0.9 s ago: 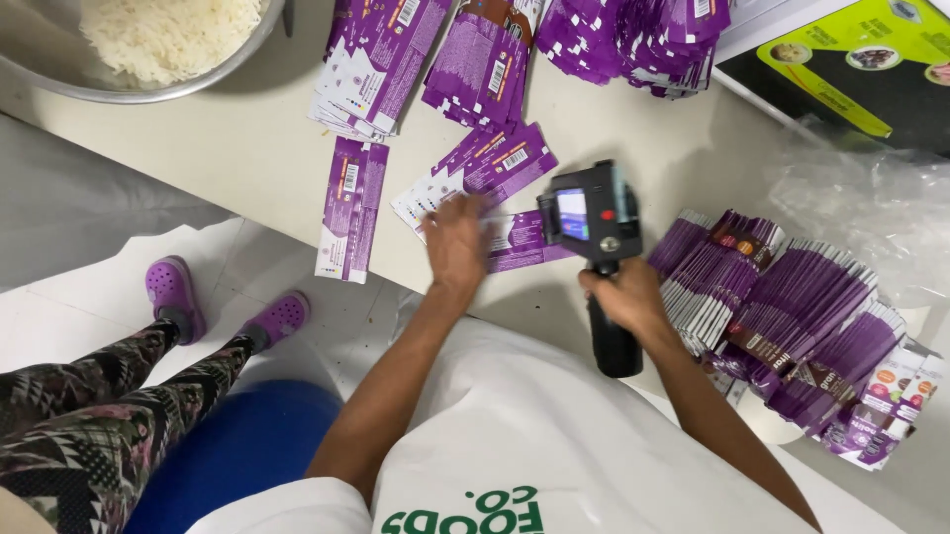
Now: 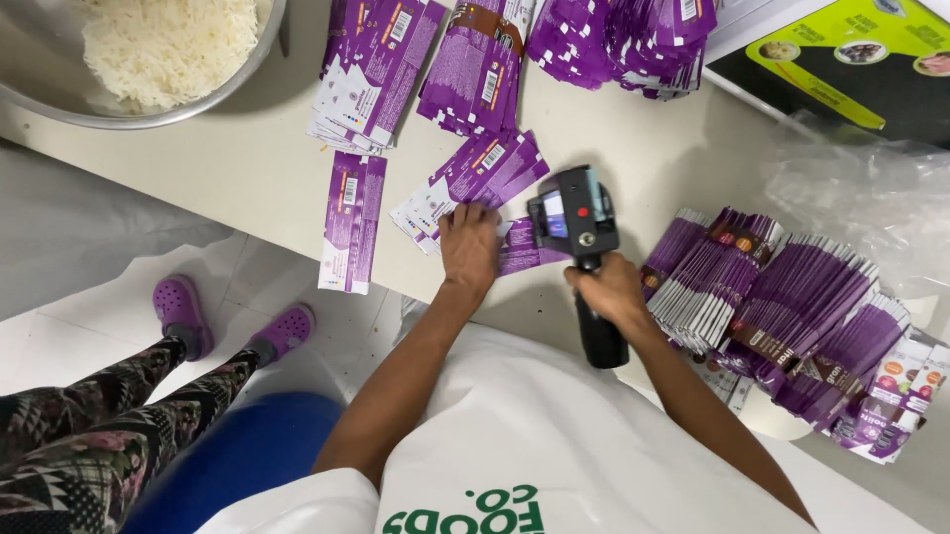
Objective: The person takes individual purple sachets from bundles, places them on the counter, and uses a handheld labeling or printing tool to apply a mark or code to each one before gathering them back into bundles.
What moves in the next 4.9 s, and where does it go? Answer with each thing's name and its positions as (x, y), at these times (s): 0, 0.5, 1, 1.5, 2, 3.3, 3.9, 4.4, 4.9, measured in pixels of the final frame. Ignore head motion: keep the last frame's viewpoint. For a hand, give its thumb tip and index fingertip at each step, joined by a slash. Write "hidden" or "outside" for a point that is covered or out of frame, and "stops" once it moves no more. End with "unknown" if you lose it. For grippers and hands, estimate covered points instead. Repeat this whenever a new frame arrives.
black handheld inkjet printer: (583, 245) (634, 250) (591, 242) (569, 248) (604, 240) (562, 252) (577, 245) (648, 229) (643, 196)
single purple sachet: (522, 254) (522, 254) (522, 254) (522, 254) (522, 254) (522, 254) (522, 254) (512, 212) (497, 201)
left hand: (495, 239)/(496, 226) (462, 204)/(455, 184) (500, 244)/(495, 232) (502, 250)/(492, 233) (480, 224)/(479, 209) (496, 253)/(487, 237) (503, 244)/(497, 226) (485, 237)/(485, 225) (495, 218)/(456, 171)
right hand: (569, 273)/(581, 273) (598, 279)/(614, 280) (574, 272)/(587, 274) (554, 281)/(571, 276) (576, 275)/(594, 273) (553, 284)/(574, 280) (564, 276)/(576, 279) (619, 266)/(612, 253) (603, 223)/(605, 217)

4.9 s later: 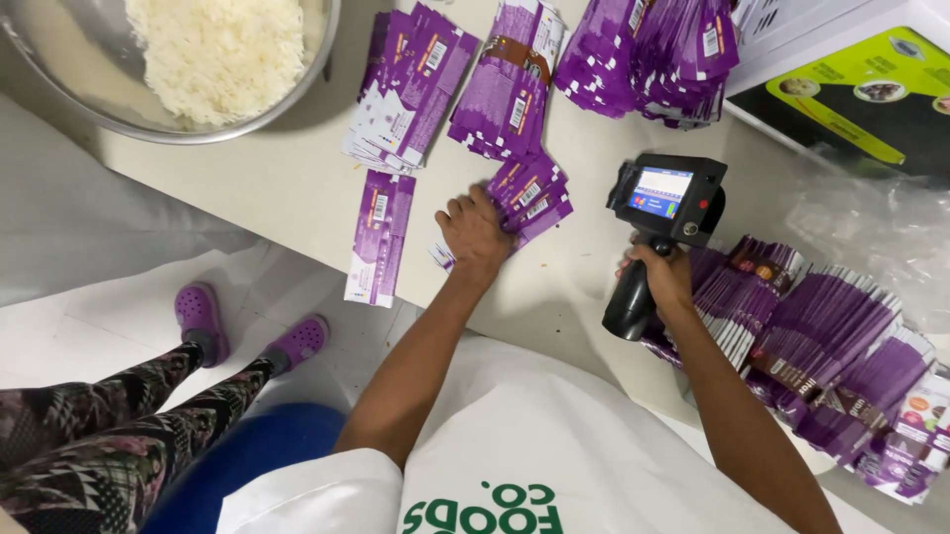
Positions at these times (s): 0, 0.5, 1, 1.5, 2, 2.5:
small bunch of purple sachets: (508, 208) (419, 109) (425, 76) (551, 197) (542, 229) (552, 258)
thick stack of purple sachets: (407, 92) (407, 92) (408, 60) (529, 187) (524, 229) (538, 254)
left hand: (514, 241)/(479, 195) (444, 142)/(407, 115) (416, 99)/(397, 91) (544, 255)/(536, 162) (521, 243)/(517, 232) (535, 280)/(488, 212)
right hand: (621, 250)/(623, 244) (644, 246)/(714, 242) (620, 270)/(683, 254) (519, 213)/(551, 165) (600, 277)/(633, 168) (539, 264)/(549, 244)

